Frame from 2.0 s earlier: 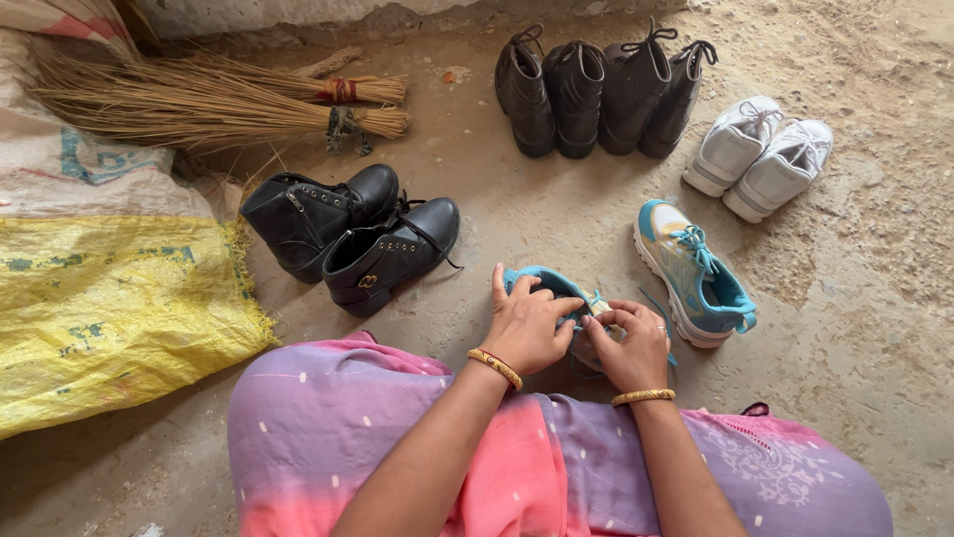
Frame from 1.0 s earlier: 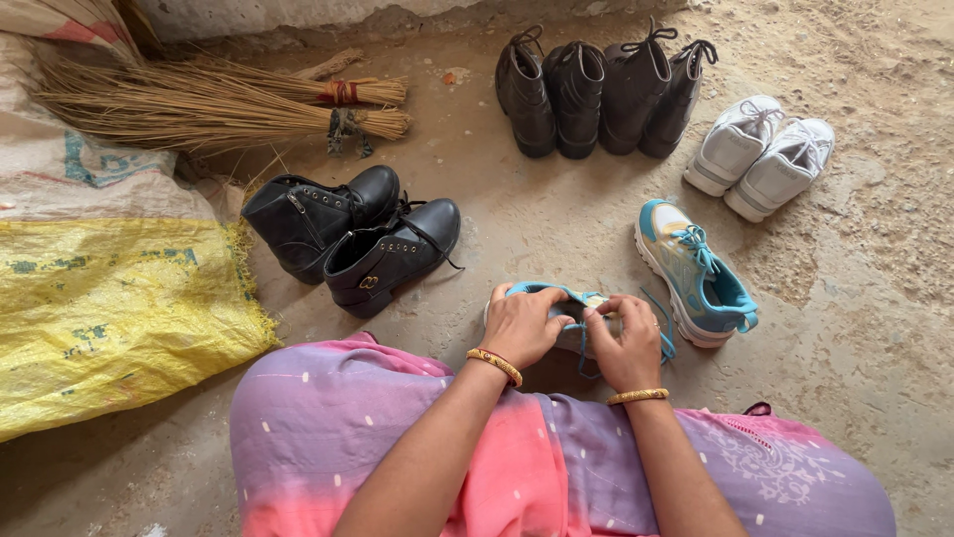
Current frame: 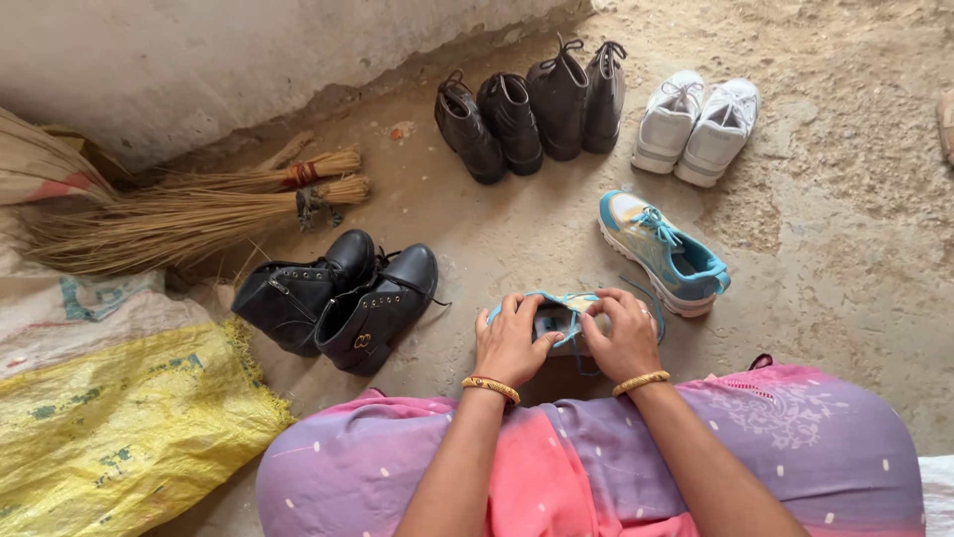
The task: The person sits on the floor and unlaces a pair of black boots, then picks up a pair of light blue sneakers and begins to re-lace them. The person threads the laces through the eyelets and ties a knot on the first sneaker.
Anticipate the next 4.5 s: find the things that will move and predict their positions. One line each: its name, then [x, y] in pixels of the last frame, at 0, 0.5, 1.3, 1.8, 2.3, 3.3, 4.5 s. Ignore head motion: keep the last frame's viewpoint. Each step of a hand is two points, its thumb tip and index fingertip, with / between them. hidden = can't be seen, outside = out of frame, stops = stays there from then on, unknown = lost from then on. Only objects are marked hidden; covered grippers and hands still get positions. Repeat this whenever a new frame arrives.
right hand: [584, 317]/[591, 315] [580, 320]/[589, 313] [580, 324]/[585, 317] [605, 315]/[613, 312] [599, 314]/[606, 314] [582, 318]/[593, 307] [575, 323]/[580, 322]

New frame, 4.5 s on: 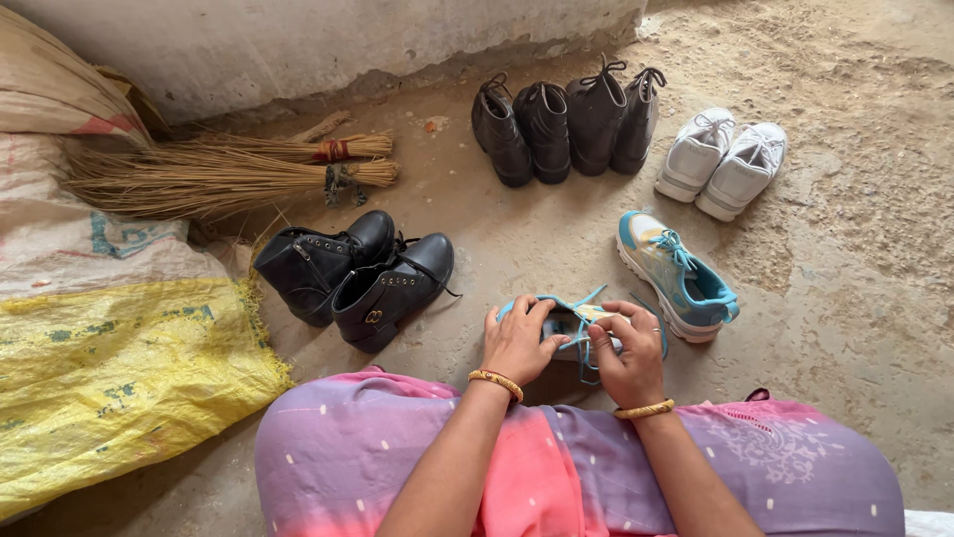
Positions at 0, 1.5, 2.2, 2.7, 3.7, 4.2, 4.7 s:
light blue shoelace: [584, 328] [594, 330] [591, 331] [631, 348] [598, 324] stops
right hand: [593, 330]/[596, 330] [610, 316]/[611, 323] [597, 326]/[594, 328] [679, 301]/[678, 306] [608, 316]/[604, 318] stops

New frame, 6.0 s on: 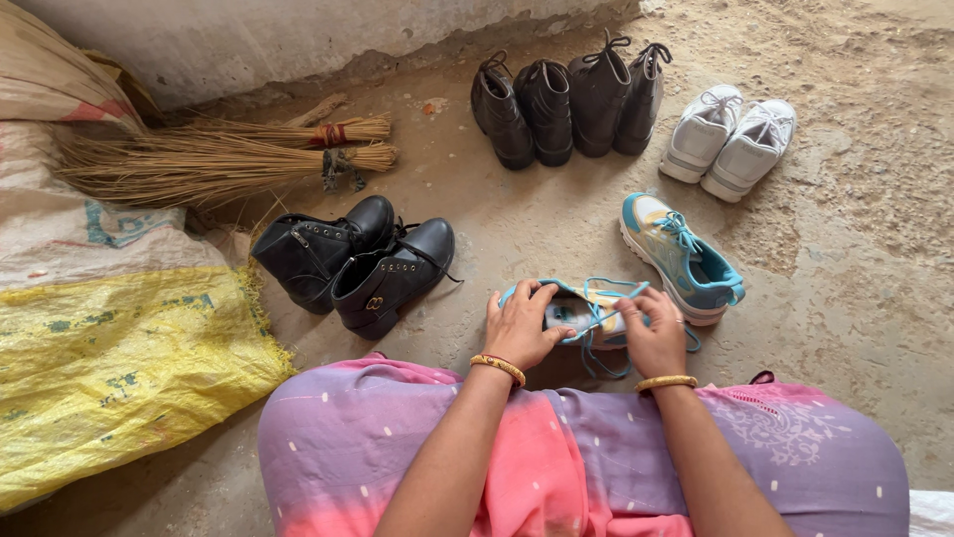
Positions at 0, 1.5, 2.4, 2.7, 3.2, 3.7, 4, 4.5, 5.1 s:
light blue shoelace: [604, 313] [617, 291] [604, 288] [601, 299] [600, 303] [602, 293] [600, 302] [603, 294] [602, 289]
right hand: [620, 301]/[618, 305] [593, 319]/[597, 316] [592, 322]/[598, 316] [602, 323]/[602, 320] [615, 314]/[625, 314] [596, 314]/[605, 308] [611, 318]/[608, 318] [600, 317]/[605, 310] [590, 314]/[603, 305]

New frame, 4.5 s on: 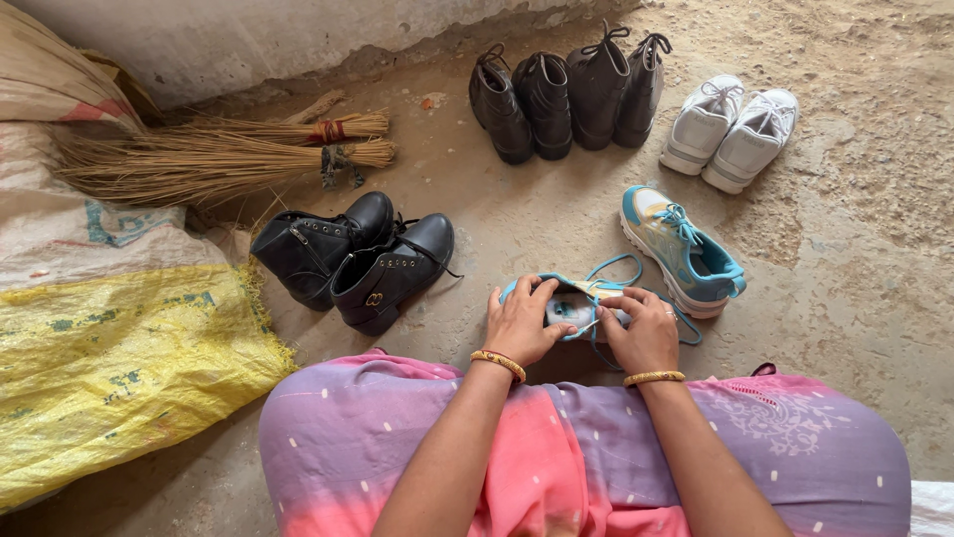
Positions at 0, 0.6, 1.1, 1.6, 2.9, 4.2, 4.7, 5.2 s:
light blue shoelace: [604, 289] [602, 284] [603, 302] [599, 293] [593, 298] [599, 324] [626, 345] [653, 363]
right hand: [600, 312]/[606, 305] [591, 310]/[603, 300] [625, 298]/[632, 302] [603, 307]/[607, 307] [594, 310]/[602, 307] [599, 315]/[608, 320] [644, 281]/[636, 296] [714, 274]/[708, 287]

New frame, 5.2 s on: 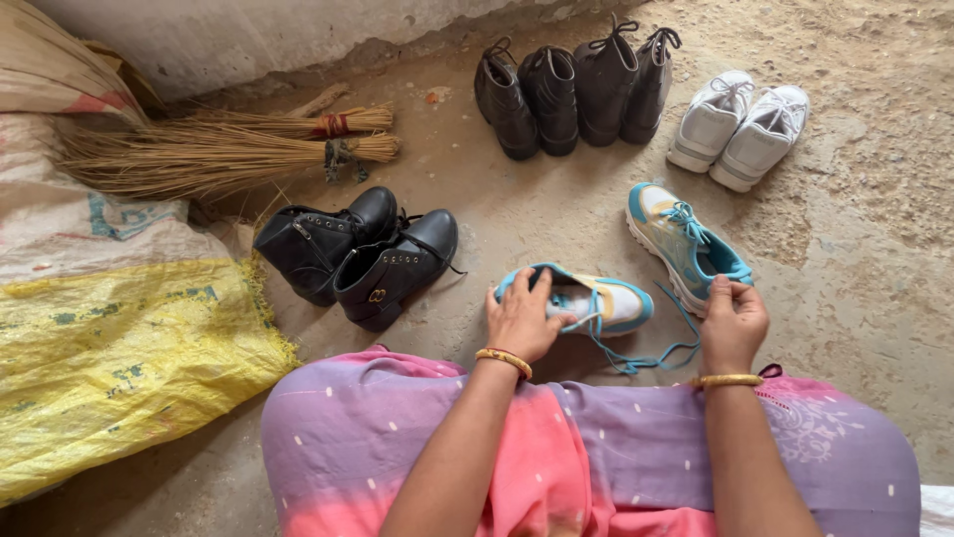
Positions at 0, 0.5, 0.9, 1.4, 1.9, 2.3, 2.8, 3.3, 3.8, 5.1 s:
light blue shoelace: [656, 359] [676, 322] [609, 312] [608, 307] [602, 286] [602, 291] [611, 305] [615, 302] [605, 294] [595, 290]
right hand: [720, 270]/[714, 282] [585, 314]/[591, 307] [619, 291]/[622, 290] [621, 283]/[622, 287] [593, 312]/[599, 311] [602, 301]/[608, 299] [642, 282]/[640, 286] [645, 278]/[646, 282] [592, 307]/[602, 305] [590, 313]/[598, 304]

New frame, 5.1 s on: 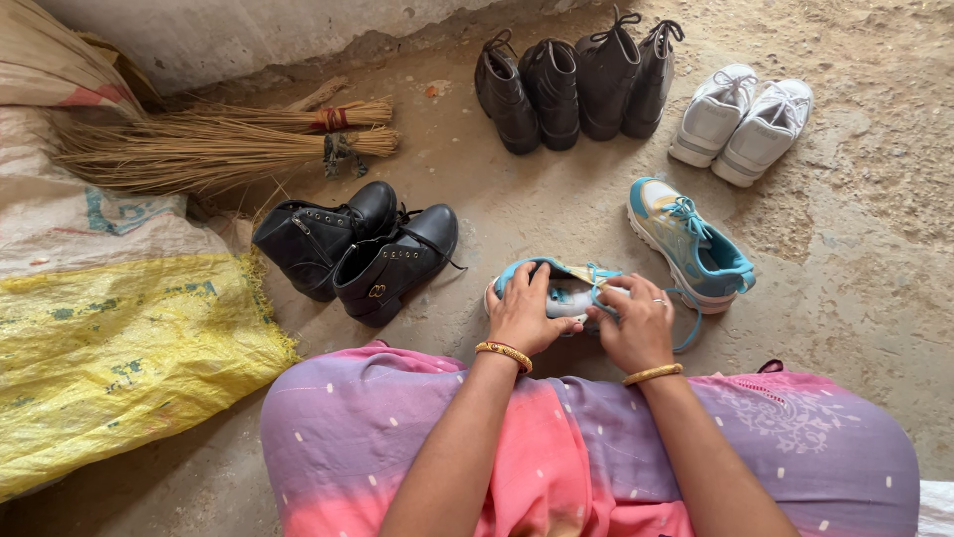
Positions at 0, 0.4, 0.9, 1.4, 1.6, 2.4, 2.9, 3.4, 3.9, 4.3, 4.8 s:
light blue and white sneaker: [572, 295] [574, 295] [573, 297] [570, 296] [570, 297] [564, 278] [571, 301] [559, 289] [556, 284] stops
light blue shoelace: [599, 289] [599, 292] [657, 307] [679, 322] [682, 321] [618, 317] [602, 330] [613, 341] [613, 333] [634, 307] [597, 306]
left hand: [581, 329]/[543, 265] [583, 337]/[543, 264] [583, 328]/[545, 265] [580, 326]/[556, 279] [580, 327]/[565, 282] [580, 303]/[534, 257] [582, 317]/[552, 266] [576, 300]/[530, 257] [574, 295]/[523, 250] [573, 297]/[528, 255] [571, 289]/[520, 246]
right hand: [594, 312]/[602, 303] [594, 314]/[602, 305] [682, 281]/[704, 278] [594, 316]/[605, 317] [593, 323]/[605, 321] [635, 297]/[627, 296] [615, 301]/[616, 309] [599, 307]/[593, 317] [667, 280]/[649, 297] [586, 315]/[586, 320] [610, 316]/[606, 325]

